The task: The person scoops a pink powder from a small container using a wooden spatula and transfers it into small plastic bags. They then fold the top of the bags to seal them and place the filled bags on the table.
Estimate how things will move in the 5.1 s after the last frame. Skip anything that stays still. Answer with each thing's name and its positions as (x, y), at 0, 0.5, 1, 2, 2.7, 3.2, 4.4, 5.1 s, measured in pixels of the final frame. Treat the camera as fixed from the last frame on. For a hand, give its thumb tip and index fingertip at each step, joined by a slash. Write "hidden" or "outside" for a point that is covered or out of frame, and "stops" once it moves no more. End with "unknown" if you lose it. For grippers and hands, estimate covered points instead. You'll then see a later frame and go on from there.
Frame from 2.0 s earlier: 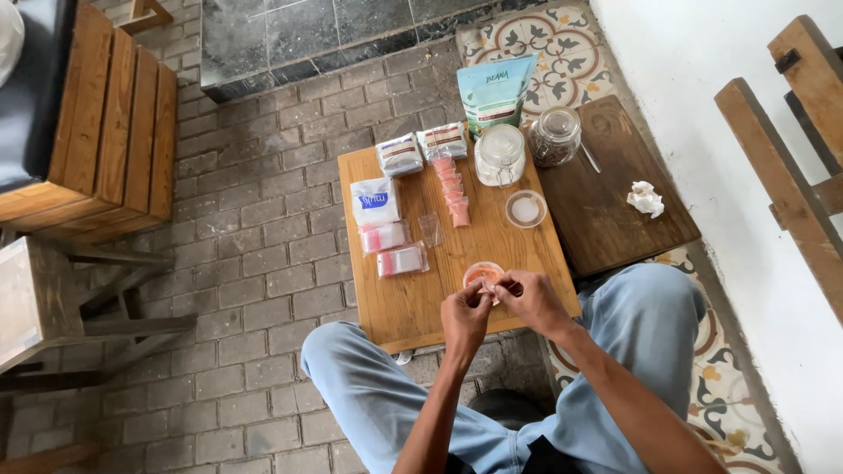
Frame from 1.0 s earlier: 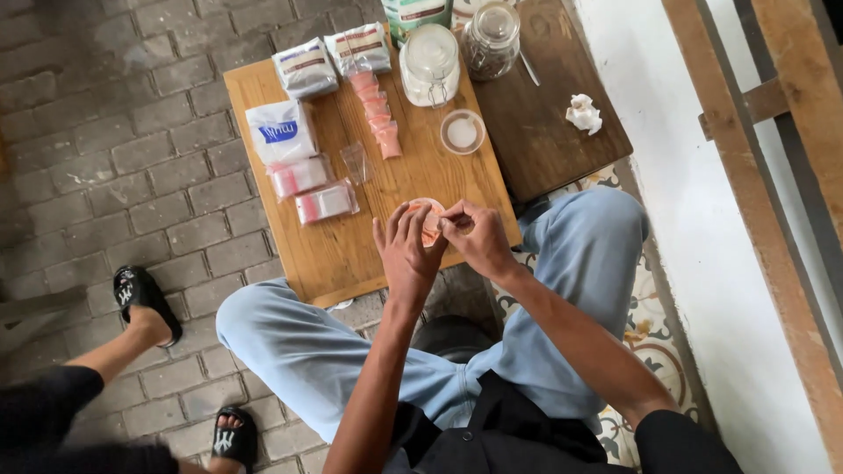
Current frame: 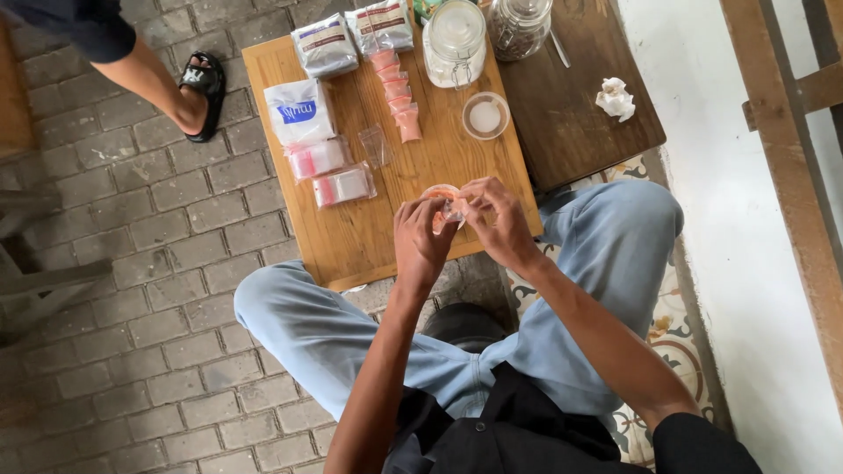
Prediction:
small clear zip bag: (452, 212) (444, 222) (450, 223) (452, 221) (451, 212) (448, 225) (404, 191) (407, 207)
left hand: (458, 218)/(446, 206) (453, 222)/(450, 206) (458, 223)/(450, 189) (460, 229)/(454, 218) (451, 223)/(445, 216) (462, 236)/(454, 219) (423, 189)/(405, 190) (436, 199)/(415, 196)
right hand: (462, 203)/(457, 198) (454, 217)/(455, 220) (449, 225)/(442, 213) (460, 220)/(461, 226) (446, 218)/(460, 215) (447, 222)/(454, 220) (461, 218)/(464, 201) (449, 215)/(448, 207)

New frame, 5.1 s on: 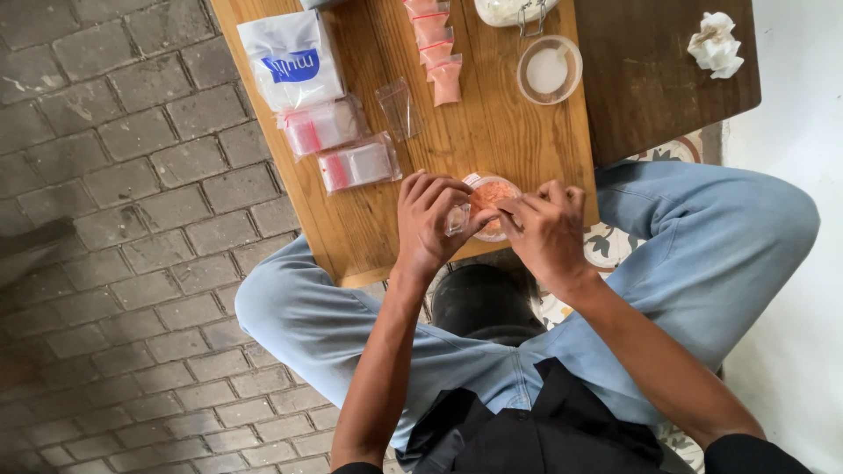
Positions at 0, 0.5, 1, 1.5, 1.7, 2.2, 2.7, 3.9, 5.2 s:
small clear zip bag: (456, 220) (455, 219) (462, 217) (484, 225) (487, 225) (483, 226) (442, 209) (459, 218) (498, 239)
small wooden spoon: (501, 212) (497, 212) (530, 207) (528, 228) (523, 228) (503, 235) (518, 212) (525, 214) (510, 235)
left hand: (494, 212)/(467, 207) (486, 196)/(461, 210) (484, 194)/(467, 207) (488, 199)/(484, 212) (484, 199)/(484, 212) (493, 208)/(485, 213) (462, 184)/(444, 202) (480, 192)/(464, 208) (522, 225)/(501, 221)
right hand: (500, 216)/(501, 209) (493, 217)/(501, 213) (557, 208)/(559, 200) (560, 232)/(564, 221) (548, 232)/(554, 221) (519, 253)/(519, 249) (533, 220)/(534, 212) (548, 217)/(548, 212) (518, 242)/(518, 240)

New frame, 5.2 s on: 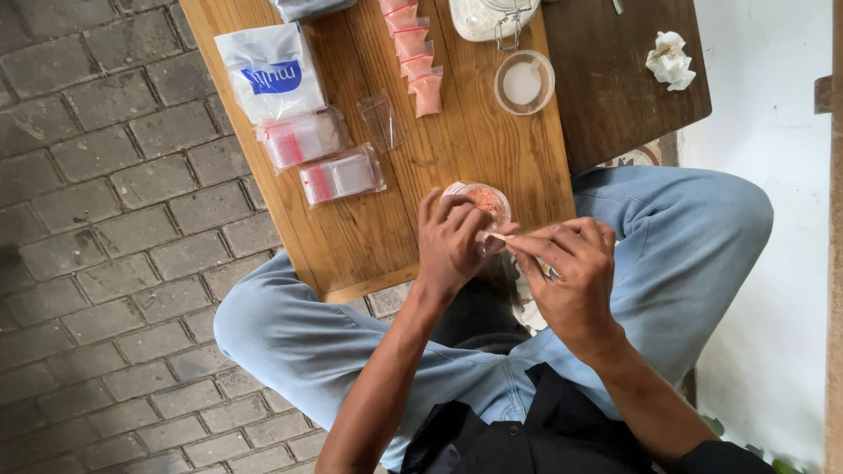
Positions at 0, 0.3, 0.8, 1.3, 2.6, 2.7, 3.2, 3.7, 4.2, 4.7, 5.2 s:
small clear zip bag: (486, 244) (490, 250) (450, 222) (442, 221) (457, 224) (460, 225) (473, 233) (456, 222) (437, 231) (441, 249) (447, 247)
small wooden spoon: (501, 237) (502, 243) (531, 206) hidden (537, 221) (532, 227) (495, 238) (506, 224) (485, 213) (488, 218) (483, 210)
left hand: (509, 229)/(488, 226) (514, 250)/(494, 237) (484, 213)/(457, 213) (476, 206)/(447, 212) (477, 208)/(457, 211) (478, 209)/(458, 211) (479, 216)/(467, 217) (472, 212)/(458, 213) (459, 209)/(447, 224) (465, 233)/(447, 247) (464, 226)/(456, 234)
right hand: (509, 244)/(510, 242) (509, 248)/(508, 250) (556, 219)/(560, 218) (481, 215)/(481, 215) (566, 224)/(565, 218) (563, 228)/(562, 224) (508, 248)/(513, 245) (532, 242)/(536, 241) (494, 214)/(492, 213) (491, 227)/(488, 226) (492, 225)/(496, 228)

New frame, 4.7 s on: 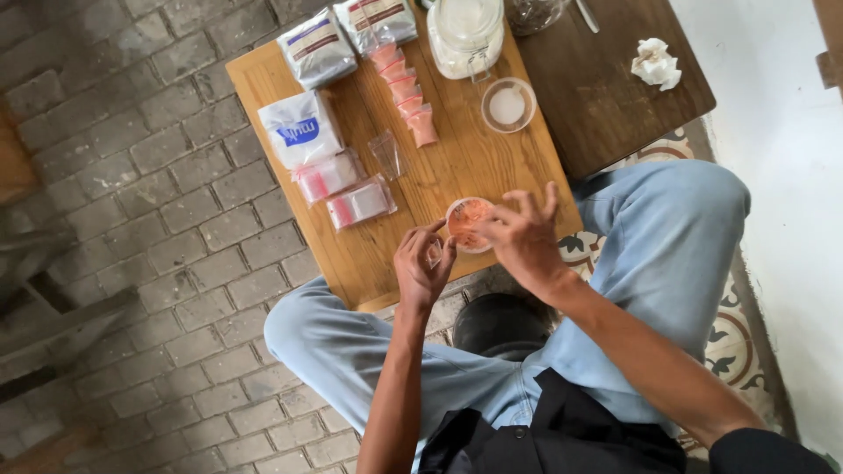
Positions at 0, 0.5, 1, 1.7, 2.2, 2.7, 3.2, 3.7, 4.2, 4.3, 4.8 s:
small clear zip bag: (433, 253) (439, 251) (440, 246) (441, 247) (442, 244) (450, 241) (442, 237) (436, 233) (439, 234) (440, 234) (447, 236)
left hand: (452, 237)/(439, 251) (453, 231)/(445, 239) (449, 229)/(444, 241) (449, 228)/(445, 241) (450, 231)/(446, 235) (456, 236)/(462, 224) (453, 224)/(452, 223) (449, 221)/(446, 213) (450, 223)/(446, 215) (452, 223)/(448, 214) (462, 231)/(459, 221)
right hand: (482, 232)/(477, 231) (484, 230)/(487, 233) (482, 223)/(479, 222) (482, 224)/(479, 221) (491, 224)/(490, 220) (496, 218)/(497, 214) (484, 229)/(483, 221) (487, 214)/(488, 213) (476, 207)/(481, 204) (469, 228)/(473, 221) (479, 224)/(481, 221)

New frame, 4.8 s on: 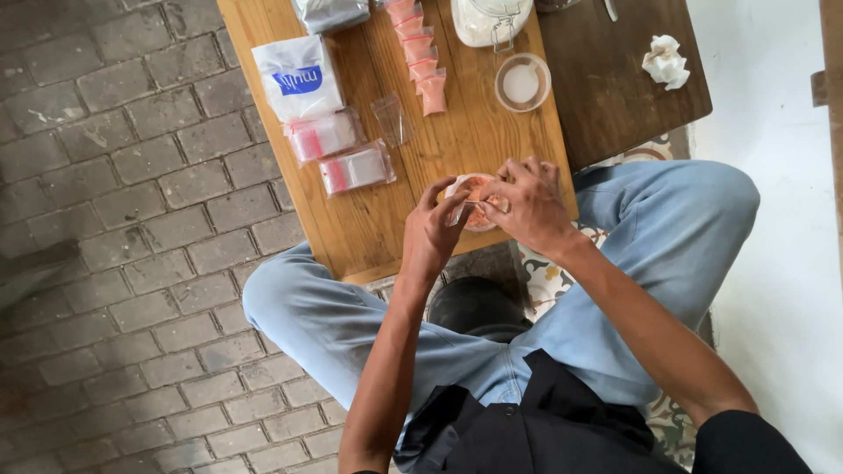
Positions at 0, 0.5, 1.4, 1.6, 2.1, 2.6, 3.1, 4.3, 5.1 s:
small clear zip bag: (454, 211) (455, 214) (454, 204) (467, 184) (503, 95) (451, 188) (443, 213) (435, 210) (443, 215)
small white printed silica gel packet: hidden hidden (482, 200) (509, 161) (524, 89) stops
left hand: (470, 207)/(468, 196) (470, 211)/(470, 206) (472, 197)/(465, 182) (489, 174)/(482, 159) (528, 91)/(522, 76) (470, 176)/(466, 164) (470, 201)/(455, 205) (462, 195)/(444, 198) (472, 199)/(450, 203)
right hand: (487, 202)/(489, 199) (486, 205)/(486, 200) (498, 197)/(498, 195) (521, 165)/(526, 159) (536, 95)/(536, 91) (491, 177)/(500, 179) (495, 206)/(499, 206) (483, 205)/(479, 201) (510, 206)/(507, 199)

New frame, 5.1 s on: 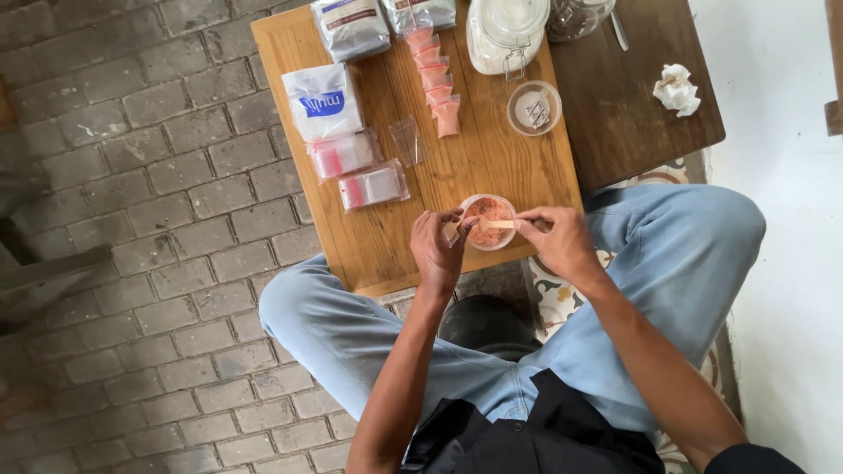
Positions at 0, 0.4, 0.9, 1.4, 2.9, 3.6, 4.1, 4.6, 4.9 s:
small clear zip bag: (452, 233) (458, 239) (467, 239) (469, 238) (441, 231) (446, 227) (458, 235) stops
small wooden spoon: (499, 224) (519, 221) (500, 235) (493, 234) (483, 224) (498, 218) (507, 228) (487, 232) (481, 235)
left hand: (480, 219)/(459, 222) (484, 221)/(464, 230) (481, 219)/(469, 230) (488, 223)/(471, 227) (463, 215)/(450, 224) (468, 210)/(454, 221) (475, 218)/(463, 232) (480, 222)/(466, 227) (484, 223)/(468, 218)
right hand: (517, 226)/(515, 219) (544, 222)/(544, 214) (526, 237)/(525, 229) (507, 239)/(505, 234) (485, 228)/(486, 224) (522, 218)/(519, 213) (536, 229)/(538, 218) (509, 233)/(508, 223) (493, 240)/(494, 238)

